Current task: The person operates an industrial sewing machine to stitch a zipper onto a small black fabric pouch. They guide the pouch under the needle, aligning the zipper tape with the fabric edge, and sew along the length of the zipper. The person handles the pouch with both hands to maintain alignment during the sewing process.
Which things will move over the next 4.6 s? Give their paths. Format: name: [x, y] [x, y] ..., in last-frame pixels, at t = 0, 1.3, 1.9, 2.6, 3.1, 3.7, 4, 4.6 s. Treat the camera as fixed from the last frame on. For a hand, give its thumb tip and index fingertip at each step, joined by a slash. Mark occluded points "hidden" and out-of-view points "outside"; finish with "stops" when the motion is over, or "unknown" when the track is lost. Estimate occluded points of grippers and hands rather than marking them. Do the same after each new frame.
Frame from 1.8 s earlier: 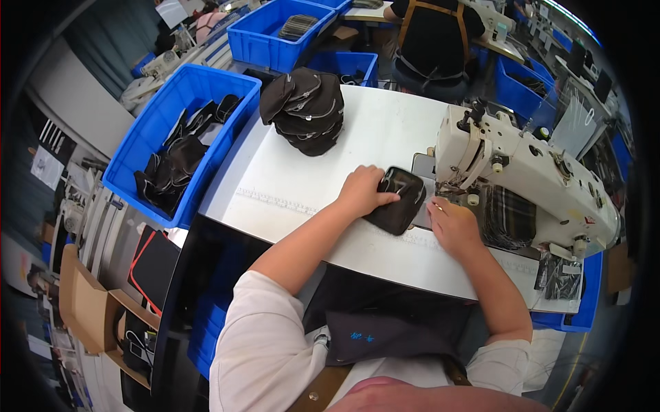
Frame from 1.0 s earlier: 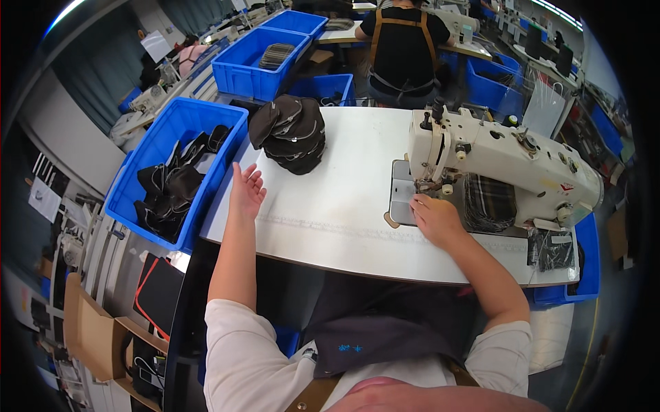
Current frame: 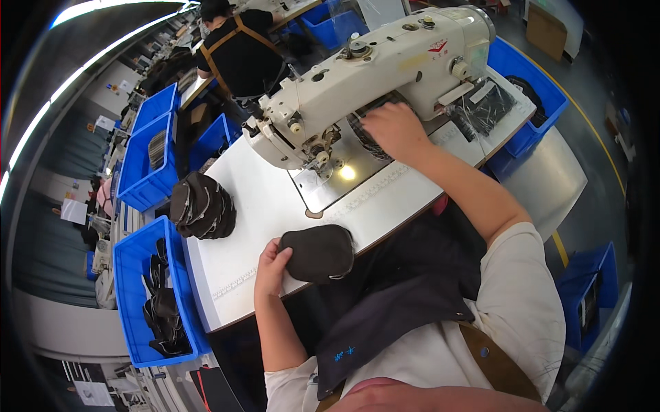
black zippered pouch: [317, 253] [322, 263] [321, 256] [343, 275] [342, 272] [346, 280] [343, 275] [321, 266]
plaid fabric panel: [379, 124] [327, 204] stops
left hand: [284, 247]/[285, 237] [288, 255]/[277, 229] [269, 258]/[288, 239] [303, 240]/[324, 235] [323, 256]/[329, 255] [322, 271]/[327, 269] [313, 277]/[320, 274] [292, 269]/[297, 264]
right hand: [371, 135]/[367, 126] [325, 224]/[316, 219] [352, 245]/[351, 244] [324, 232]/[324, 244] [335, 254]/[341, 259] [342, 257]/[354, 260] [338, 253]/[348, 255] [341, 249]/[335, 254]

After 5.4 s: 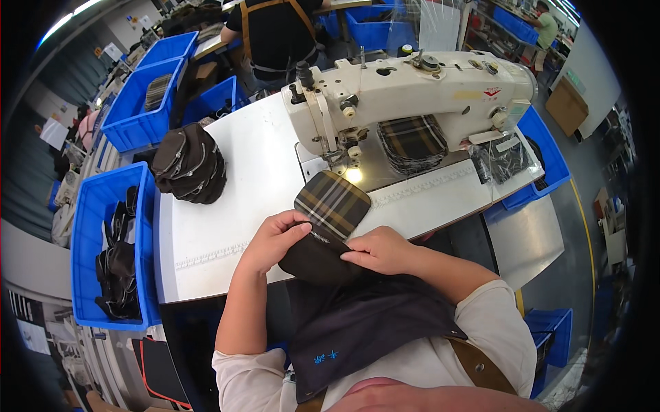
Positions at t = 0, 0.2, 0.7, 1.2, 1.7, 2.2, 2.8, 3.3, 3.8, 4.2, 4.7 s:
black zippered pouch: [320, 257] [317, 253] [280, 248] [279, 222] [266, 225] [267, 227] [312, 228] stops
plaid fabric panel: [332, 206] [330, 203] [322, 211] [315, 217] [315, 215] [313, 216] [341, 221] [330, 202] hidden hidden hidden
left hand: [308, 225]/[312, 227] [303, 215]/[307, 217] [273, 201]/[274, 208] [266, 178]/[269, 185] [256, 178]/[260, 184] [260, 178]/[265, 184] [317, 189]/[315, 192] stops
right hand: [347, 260]/[355, 257] [361, 214]/[353, 209] [347, 218]/[331, 202] [346, 234]/[327, 212] [348, 231]/[330, 209] [349, 231]/[330, 209] [352, 230]/[341, 216] [348, 226]/[337, 220] [353, 236]/[340, 225] [348, 238]/[335, 224] [350, 227]/[339, 220]

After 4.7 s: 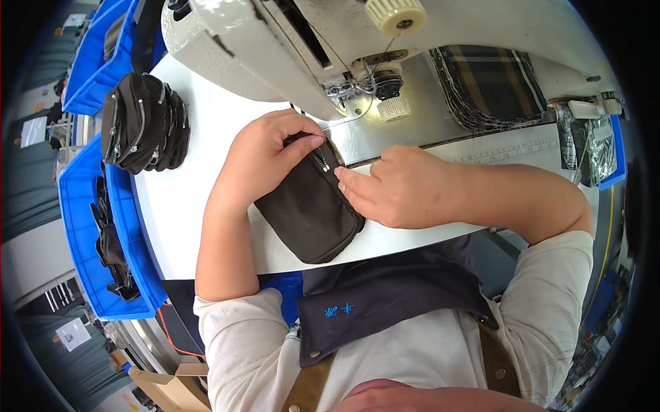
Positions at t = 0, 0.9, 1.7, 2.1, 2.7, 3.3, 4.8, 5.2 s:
black zippered pouch: [308, 202] [312, 198] [314, 198] [314, 198] [311, 175] [309, 144] [305, 132] [302, 129]
left hand: [316, 142]/[311, 135] [312, 140]/[308, 128] [309, 137]/[306, 126] [312, 135]/[304, 125] [322, 104]/[314, 92] [327, 79]/[326, 46] [318, 152]/[331, 120] [321, 148]/[338, 119]
right hand: [371, 195]/[355, 185] [376, 213]/[364, 193] [378, 213]/[367, 193] [378, 211]/[366, 193] [376, 173]/[367, 161] [379, 148]/[360, 125] [370, 164]/[368, 153] [372, 169]/[359, 147]

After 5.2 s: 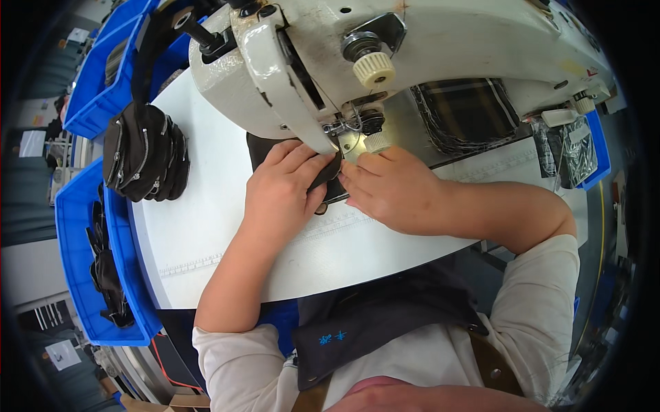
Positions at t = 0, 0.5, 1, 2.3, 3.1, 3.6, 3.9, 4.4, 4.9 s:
black zippered pouch: [296, 165] [289, 158] [292, 156] [289, 158] [282, 144] [286, 130] [283, 130] [280, 127] [277, 123]
left hand: [314, 182]/[329, 154] [319, 175]/[328, 144] [316, 172]/[319, 150] [321, 169]/[333, 153] [317, 154]/[315, 141] [318, 139]/[314, 133] [317, 158]/[318, 130] [318, 151]/[319, 129] [321, 149]/[317, 133]
right hand: [361, 199]/[348, 180] [356, 198]/[345, 174] [356, 204]/[342, 181] [358, 205]/[344, 185] [349, 191]/[338, 171] [343, 147]/[332, 130] [340, 149]/[337, 139] [346, 148]/[349, 147] [346, 145]/[344, 143]

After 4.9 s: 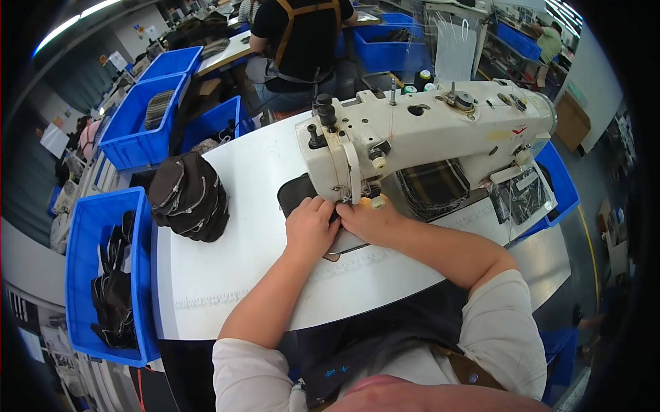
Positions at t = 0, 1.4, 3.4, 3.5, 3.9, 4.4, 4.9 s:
black zippered pouch: [304, 198] [314, 194] [307, 210] [307, 212] stops
right hand: [351, 219]/[350, 217] [355, 216]/[356, 213] [365, 238]/[357, 229] [364, 239]/[356, 230] [362, 239]/[351, 225] [363, 243]/[359, 233] [364, 245]/[362, 238]

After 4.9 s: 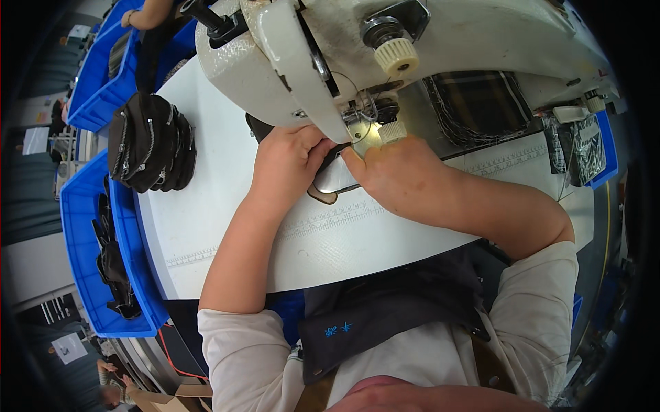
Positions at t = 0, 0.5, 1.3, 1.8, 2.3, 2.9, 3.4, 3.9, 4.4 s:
black zippered pouch: [292, 137] [289, 135] [287, 133] [282, 134] [285, 133] [296, 154] [290, 149] [287, 145] [289, 153]
left hand: [331, 141]/[333, 130] [326, 137]/[327, 125] [322, 137]/[325, 129] [326, 131]/[323, 122] [322, 132]/[328, 120] [342, 180]/[329, 140] [323, 181]/[336, 144] [329, 163]/[338, 138] [336, 154]/[338, 134]
right hand: [374, 175]/[371, 164] [370, 164]/[362, 151] [377, 168]/[340, 143] [369, 160]/[345, 135] [369, 157]/[345, 134] [382, 164]/[357, 148] [376, 168]/[364, 157] [371, 174]/[357, 154] [377, 169]/[362, 150]

